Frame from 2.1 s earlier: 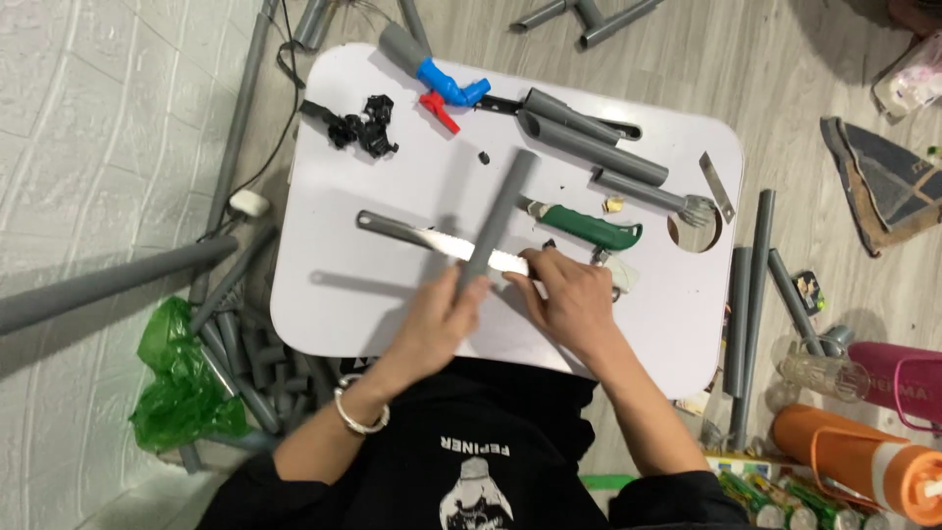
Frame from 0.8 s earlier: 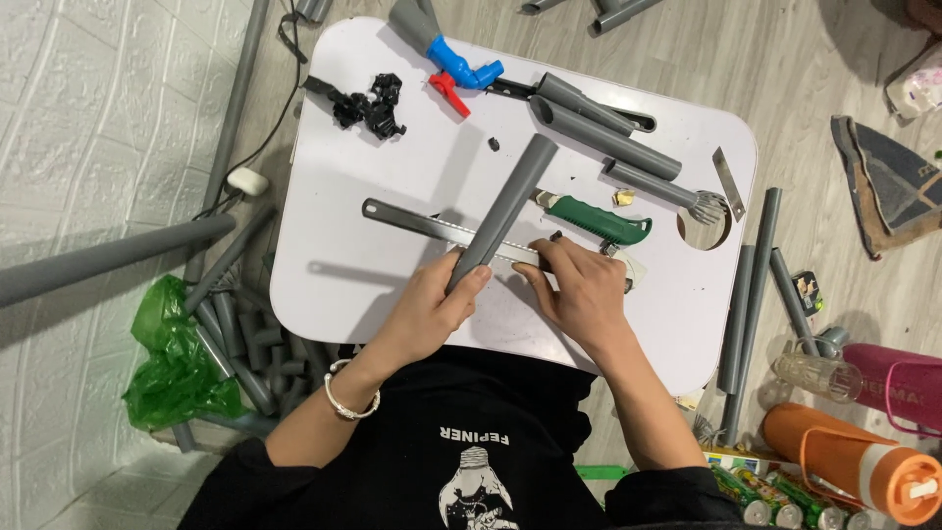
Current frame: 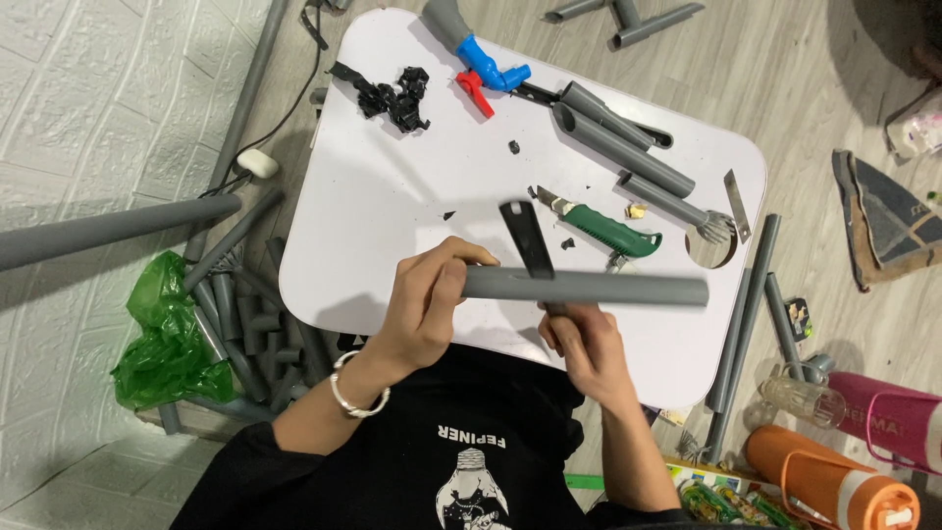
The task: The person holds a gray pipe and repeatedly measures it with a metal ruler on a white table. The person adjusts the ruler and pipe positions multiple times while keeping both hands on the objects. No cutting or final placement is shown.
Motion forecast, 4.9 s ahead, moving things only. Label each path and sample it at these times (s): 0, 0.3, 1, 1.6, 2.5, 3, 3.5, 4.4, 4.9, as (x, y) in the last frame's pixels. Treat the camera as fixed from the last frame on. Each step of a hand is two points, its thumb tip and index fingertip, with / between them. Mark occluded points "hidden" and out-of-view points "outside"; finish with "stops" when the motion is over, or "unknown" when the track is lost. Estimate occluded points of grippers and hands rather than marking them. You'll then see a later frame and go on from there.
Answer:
gray PVC pipe: (567, 287) (599, 287) (598, 284) (522, 259) (506, 264) (490, 265) (499, 270) (465, 254) (454, 242)
metal hacksaw blade (ruler-like strip): (542, 277) (559, 273) (560, 263) (552, 248) (524, 252) (534, 263) (536, 269) (535, 263) (528, 257)
left hand: (460, 256)/(495, 269) (492, 240)/(521, 272) (508, 203)/(533, 249) (503, 272)/(538, 244) (515, 276)/(507, 243) (502, 268)/(507, 256) (502, 268)/(502, 288) (467, 248)/(479, 258) (458, 240)/(470, 249)
right hand: (551, 309)/(541, 332) (541, 310)/(517, 319) (543, 310)/(516, 325) (582, 285)/(591, 258) (539, 274)/(556, 244) (551, 284)/(565, 258) (556, 284)/(556, 257) (554, 281)/(555, 254) (550, 276)/(552, 250)

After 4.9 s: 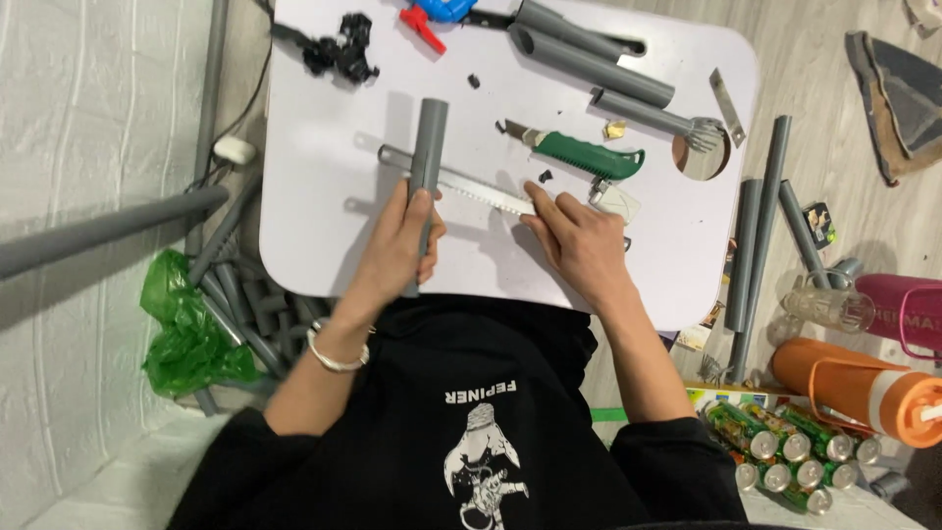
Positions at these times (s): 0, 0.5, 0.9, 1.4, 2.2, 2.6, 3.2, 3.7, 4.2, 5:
gray PVC pipe: (421, 194) (443, 203) (439, 201) (436, 206) (441, 200) (440, 213) (438, 202) (430, 206) (437, 207) (459, 232)
left hand: (423, 191)/(440, 199) (440, 200)/(460, 208) (436, 200)/(456, 206) (436, 194)/(454, 206) (442, 196)/(459, 206) (439, 212)/(458, 221) (438, 200)/(457, 210) (428, 204)/(445, 219) (435, 206)/(453, 221) (460, 228)/(475, 237)

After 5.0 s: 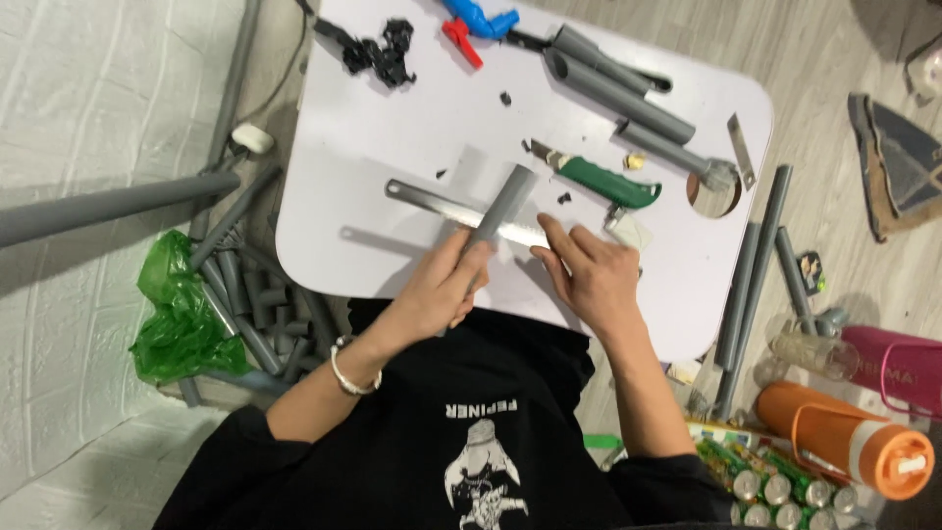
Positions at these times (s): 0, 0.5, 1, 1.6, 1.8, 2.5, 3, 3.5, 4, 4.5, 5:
gray PVC pipe: (480, 246) (463, 231) (456, 224) (436, 218) (472, 237) (443, 214) (434, 214) (438, 211) (482, 239) (484, 238) (450, 208)
metal hacksaw blade (ruler-like strip): (509, 230) (533, 230) (529, 224) (537, 225) (510, 221) (530, 222) (535, 223) (537, 222) (500, 217) (506, 217) (527, 211)
left hand: (482, 243)/(493, 253) (466, 228)/(477, 243) (454, 226)/(469, 234) (435, 216)/(452, 229) (471, 238)/(484, 255) (436, 217)/(457, 230) (424, 210)/(449, 223) (438, 210)/(453, 224) (481, 246)/(490, 237) (487, 248)/(494, 242) (450, 209)/(464, 228)
right hand: (534, 247)/(536, 219) (560, 245)/(561, 219) (557, 240)/(563, 213) (563, 240)/(564, 215) (542, 237)/(543, 208) (555, 238)/(557, 211) (561, 240)/(562, 214) (563, 239)/(562, 211) (535, 240)/(537, 211) (536, 237)/(541, 208) (556, 231)/(560, 204)

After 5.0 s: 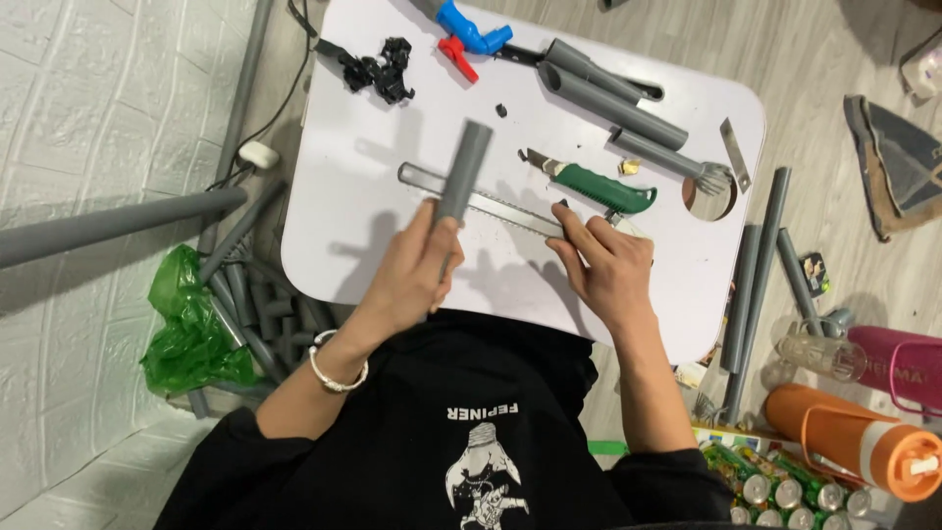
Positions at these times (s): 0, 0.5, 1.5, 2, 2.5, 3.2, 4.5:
gray PVC pipe: (447, 216) (477, 239) (410, 217) (466, 242) (452, 244) (456, 251) (459, 249)
metal hacksaw blade (ruler-like strip): (523, 218) (498, 221) (529, 226) (495, 222) (495, 227) stops
left hand: (447, 217)/(462, 235) (476, 249)/(483, 264) (410, 218)/(430, 230) (469, 252)/(475, 259) (455, 246)/(469, 260) (456, 256)/(461, 276) (456, 256)/(463, 273)
right hand: (552, 237)/(555, 210) (532, 237)/(536, 208) (555, 242)/(553, 214) (528, 237)/(529, 212) (524, 246)/(527, 218) stops

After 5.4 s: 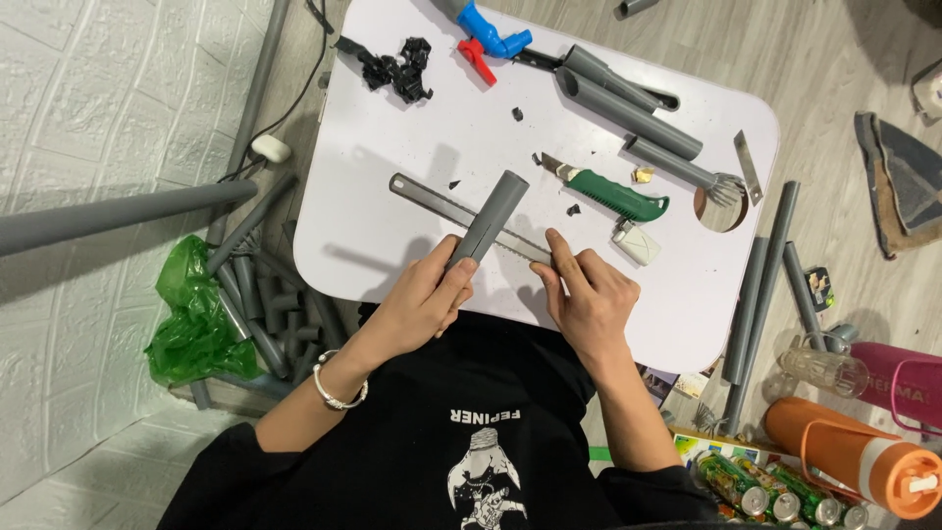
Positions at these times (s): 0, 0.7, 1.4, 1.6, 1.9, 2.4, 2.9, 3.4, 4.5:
gray PVC pipe: (468, 255) (559, 267) (548, 265) (556, 269) (557, 279) (572, 278) (555, 269) (556, 267) (534, 269)
metal hacksaw blade (ruler-like strip): (509, 240) (560, 275) (542, 249) (541, 244) (544, 255) (555, 248) (550, 263) (542, 254) (535, 269)
left hand: (467, 263)/(469, 283) (503, 283)/(508, 255) (507, 284)/(504, 271) (513, 287)/(508, 278) (514, 294)/(515, 275) (527, 299)/(538, 268) (515, 297)/(525, 265) (518, 294)/(528, 262) (486, 292)/(493, 271)
right hand: (540, 260)/(548, 232) (562, 303)/(547, 328) (550, 295)/(539, 331) (550, 295)/(543, 330) (554, 297)/(548, 331) (558, 288)/(552, 324) (549, 295)/(548, 330) (551, 293)/(550, 323) (567, 306)/(580, 332)

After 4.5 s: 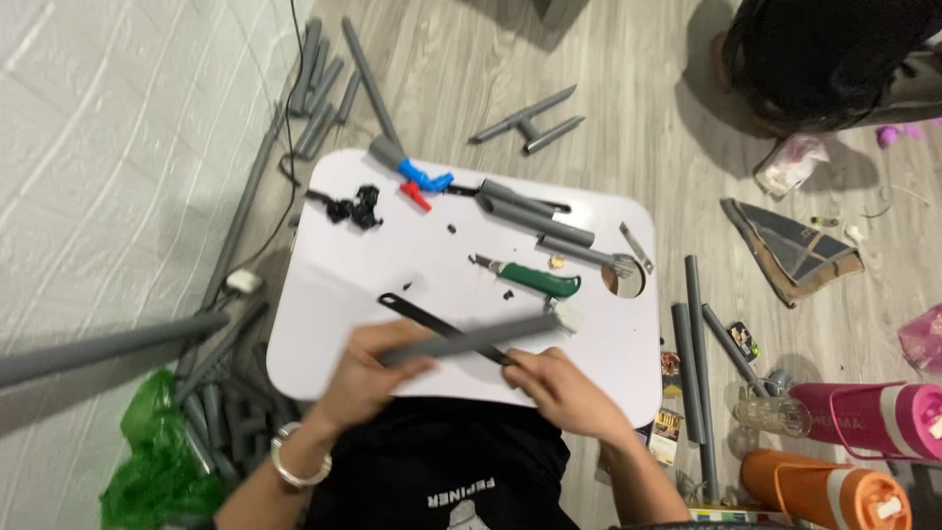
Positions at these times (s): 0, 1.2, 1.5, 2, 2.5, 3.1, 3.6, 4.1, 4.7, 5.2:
gray PVC pipe: (471, 340) (459, 299) (450, 290) (432, 291) (422, 292) (421, 292) (441, 295) (451, 306) (421, 285) (454, 305)
metal hacksaw blade (ruler-like strip): (474, 343) (448, 309) (446, 308) (454, 317) (453, 319) (455, 318) (450, 319) (446, 320) (450, 313) (441, 318)
left hand: (435, 363)/(439, 347) (457, 333)/(461, 343) (446, 329)/(451, 339) (422, 330)/(432, 337) (414, 331)/(424, 341) (410, 332)/(420, 342) (435, 336)/(444, 348) (443, 343)/(450, 357) (421, 318)/(427, 341) (445, 343)/(446, 359)
right hand: (503, 369)/(518, 392) (475, 324)/(475, 296) (473, 322)/(472, 292) (482, 331)/(482, 306) (480, 333)/(480, 306) (481, 329)/(481, 306) (475, 333)/(485, 301) (473, 336)/(484, 306) (479, 327)/(488, 298) (471, 333)/(477, 302)

